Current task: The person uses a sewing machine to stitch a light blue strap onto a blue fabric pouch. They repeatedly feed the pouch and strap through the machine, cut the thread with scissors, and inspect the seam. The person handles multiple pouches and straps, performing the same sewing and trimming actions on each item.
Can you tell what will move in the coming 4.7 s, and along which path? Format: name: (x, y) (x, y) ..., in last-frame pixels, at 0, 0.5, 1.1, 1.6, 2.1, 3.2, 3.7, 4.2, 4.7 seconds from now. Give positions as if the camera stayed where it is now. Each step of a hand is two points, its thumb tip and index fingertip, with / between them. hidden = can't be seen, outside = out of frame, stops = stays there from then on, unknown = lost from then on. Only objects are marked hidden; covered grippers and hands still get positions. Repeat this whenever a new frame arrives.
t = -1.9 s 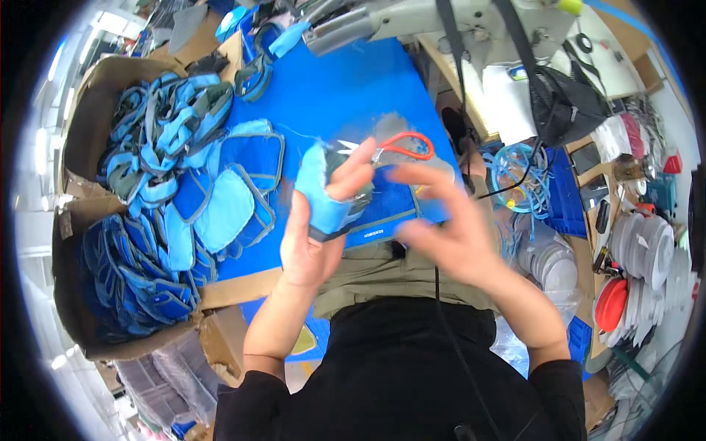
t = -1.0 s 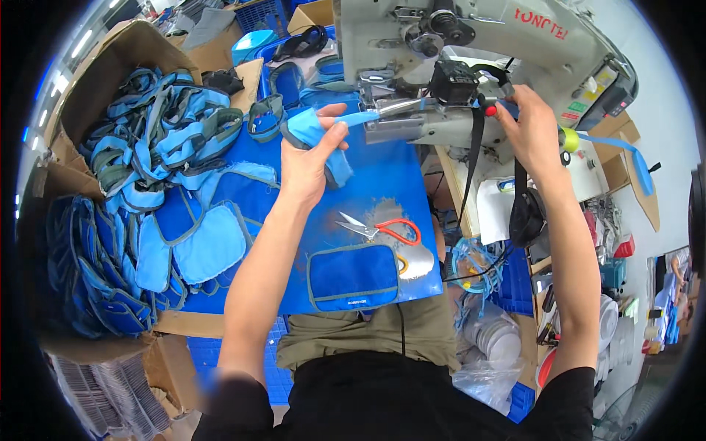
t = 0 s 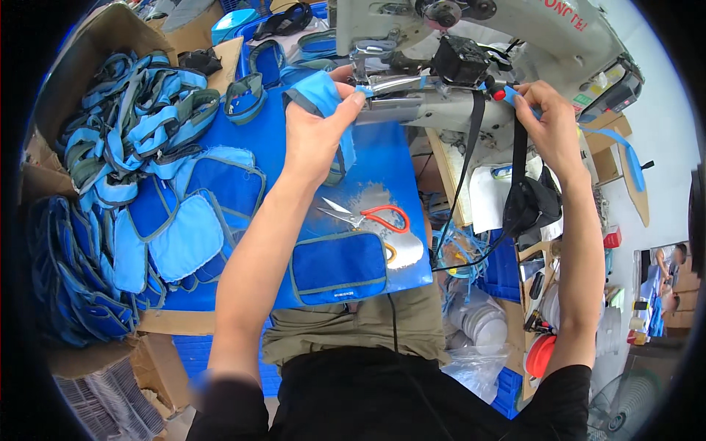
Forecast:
light blue and gray-green fabric loop: (324, 116) (330, 121) (312, 188) (323, 240) (309, 242) (325, 265) (326, 268) (315, 269) (312, 268)
light blue binding tape: (513, 97) (512, 97) (528, 126) stops
left hand: (362, 99)/(356, 94) (365, 102)/(354, 88) (328, 202)/(360, 146) (291, 198)/(344, 160) (236, 150)/(279, 131) (320, 246)/(340, 230) (306, 249)/(326, 228) (310, 252)/(304, 214) (309, 250)/(287, 204)
right hand: (518, 99)/(527, 104) (519, 100)/(528, 105) (347, 226)/(352, 193) (331, 267)/(344, 266) (351, 312)/(362, 298) (341, 288)/(343, 278) (350, 283)/(350, 278) (345, 281)/(343, 274) (342, 276)/(341, 272)

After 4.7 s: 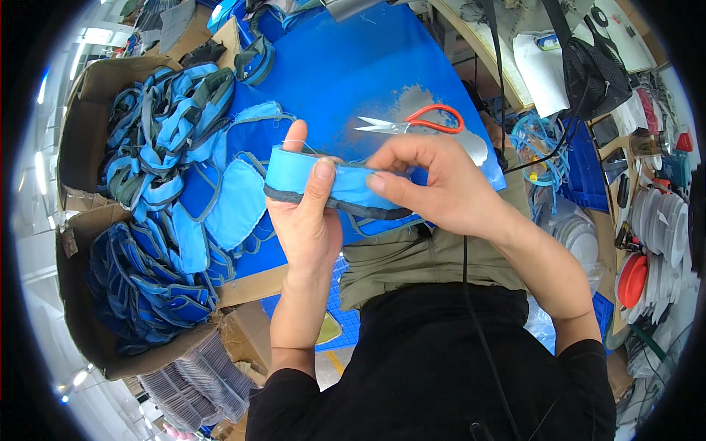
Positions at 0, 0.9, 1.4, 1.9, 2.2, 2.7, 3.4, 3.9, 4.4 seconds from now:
light blue and gray-green fabric loop: (336, 186) (339, 187) (486, 128) (580, 117) (512, 218) (363, 207) (371, 183) (358, 195) (359, 197)
dark blue mesh pouch panel: (386, 224) (386, 224) (386, 224) (382, 190) (357, 182) (315, 173) (332, 149) (323, 165) (345, 172)
left hand: (324, 164)/(297, 127) (332, 177)/(322, 155) (270, 132)/(270, 130) (374, 167)/(366, 156) (363, 158)/(357, 147) (353, 178)/(341, 159) (356, 166)/(348, 166) (336, 169)/(320, 167) (336, 178)/(318, 177)
right hand: (371, 187)/(374, 183) (376, 190)/(379, 192) (529, 104)/(516, 86) unknown

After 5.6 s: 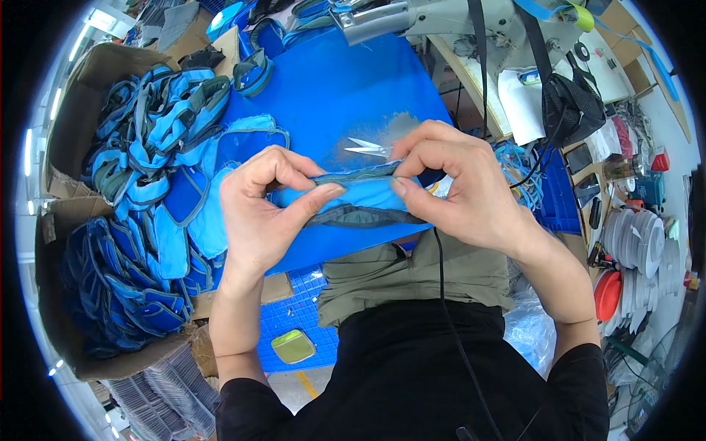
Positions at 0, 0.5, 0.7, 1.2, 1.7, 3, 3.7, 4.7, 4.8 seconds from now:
light blue and gray-green fabric loop: (355, 202) (356, 202) (357, 201) (356, 202) (360, 210) (337, 101) (325, 70) (345, 75) (349, 60)
dark blue mesh pouch panel: (355, 174) (356, 174) (358, 176) (359, 177) (362, 181) (417, 125) (368, 98) (377, 66) (384, 56)
left hand: (329, 193)/(308, 193) (332, 195)/(310, 197) (332, 194)/(311, 199) (332, 198)/(309, 205) (333, 205)/(310, 213) (327, 54)/(308, 40) outside (338, 163)/(357, 155) (314, 107)/(306, 57)
right hand: (404, 189)/(412, 179) (406, 190)/(416, 181) (406, 190)/(418, 182) (402, 188)/(424, 183) (404, 193)/(435, 188) (372, 74)/(351, 78) (353, 29)/(344, 35) (384, 118)/(395, 134) (385, 117)/(404, 142)

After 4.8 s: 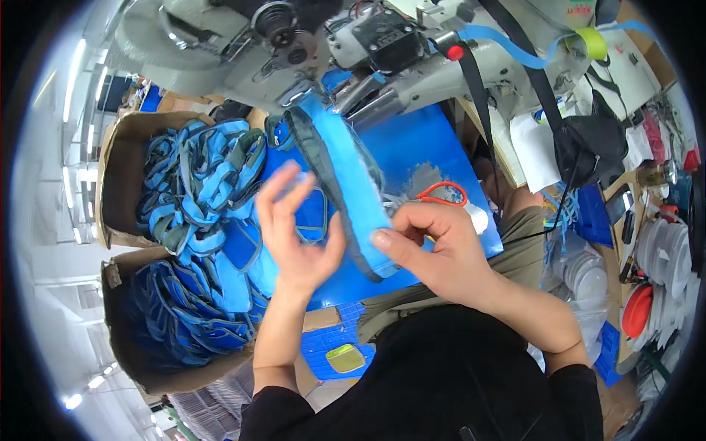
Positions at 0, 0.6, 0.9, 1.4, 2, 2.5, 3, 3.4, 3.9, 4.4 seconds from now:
light blue and gray-green fabric loop: (344, 187) (338, 161) (337, 158) (332, 151) (316, 166) (339, 153) (351, 165) (341, 178) (320, 180) (333, 185)
dark blue mesh pouch panel: (374, 174) (369, 163) (363, 156) (353, 146) (341, 134) (347, 139) (352, 143) (356, 147) (349, 152) (357, 150)
left hand: (330, 209)/(311, 178) (366, 190)/(362, 167) (362, 187)/(361, 162) (347, 170)/(347, 149) (318, 142)/(309, 128) (341, 161)/(350, 143) (345, 155)/(349, 138) (349, 172)/(334, 156) (323, 161)/(315, 154) (347, 177)/(332, 159)
right hand: (376, 244)/(397, 252) (368, 187)/(369, 168) (368, 177)/(367, 162) (357, 158)/(358, 145) (339, 145)/(355, 134) (351, 152)/(357, 139) (356, 154)/(350, 135) (356, 170)/(349, 148) stops

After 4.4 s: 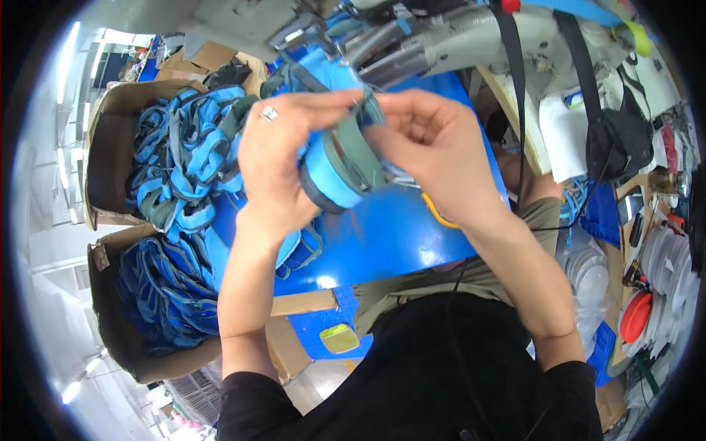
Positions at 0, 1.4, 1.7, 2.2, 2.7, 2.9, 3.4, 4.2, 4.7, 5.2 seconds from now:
light blue and gray-green fabric loop: (340, 152) (365, 134) (357, 129) (351, 147) (329, 147) (319, 131) (319, 135) (336, 120) (335, 113) (349, 129)
dark blue mesh pouch panel: (373, 110) hidden hidden hidden (369, 126) (348, 94) (356, 101) hidden hidden hidden
left hand: (359, 144)/(341, 119) (391, 192)/(403, 173) (395, 194)/(405, 163) (339, 132)/(338, 115) (325, 98)/(318, 76) (311, 82)/(300, 65) (319, 93)/(312, 75) (307, 124)/(282, 91) (342, 100)/(339, 86) (357, 94)/(349, 84)
right hand: (369, 135)/(366, 110) (398, 199)/(419, 174) (384, 221)/(392, 204) (384, 218)/(391, 223) (329, 223)/(344, 221) (354, 115)/(371, 125) (355, 116)/(360, 104) (354, 103)/(359, 87) (365, 119)/(372, 101) (364, 118)/(367, 97)

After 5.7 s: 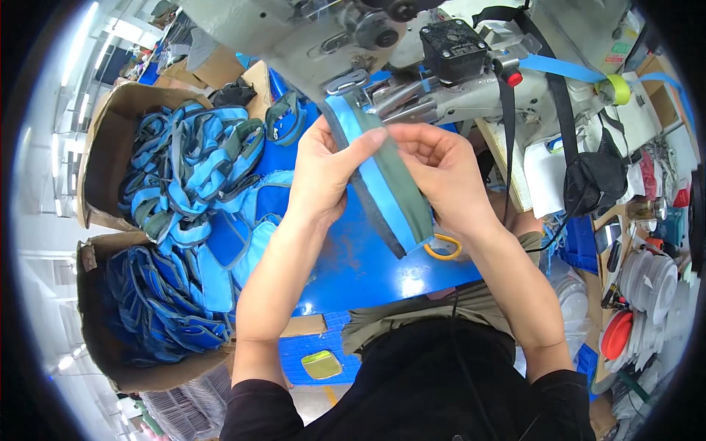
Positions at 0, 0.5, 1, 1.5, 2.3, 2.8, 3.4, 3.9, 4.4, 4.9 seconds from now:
light blue and gray-green fabric loop: (381, 179) (367, 147) (437, 178) (399, 169) (386, 168) (377, 165) (369, 183) (361, 160) (369, 165) (359, 164)
dark blue mesh pouch panel: hidden (360, 136) (444, 184) (397, 166) (383, 159) (354, 141) hidden hidden hidden hidden
left hand: (381, 135)/(369, 121) (399, 166)/(384, 142) (331, 134)/(309, 120) (335, 97)/(328, 84) (332, 94)/(330, 86) (403, 182)/(391, 177) (390, 193)/(394, 186) (385, 165)/(389, 165) (378, 167)/(370, 143) (357, 151)/(363, 141)
right hand: (389, 155)/(382, 138) (431, 155)/(425, 144) (459, 150)/(437, 140) (467, 146)/(449, 135) (458, 150)/(440, 139) (417, 174)/(410, 153) (403, 221)/(402, 197) (394, 197)/(391, 172) (418, 168)/(397, 156) (394, 183)/(397, 149)

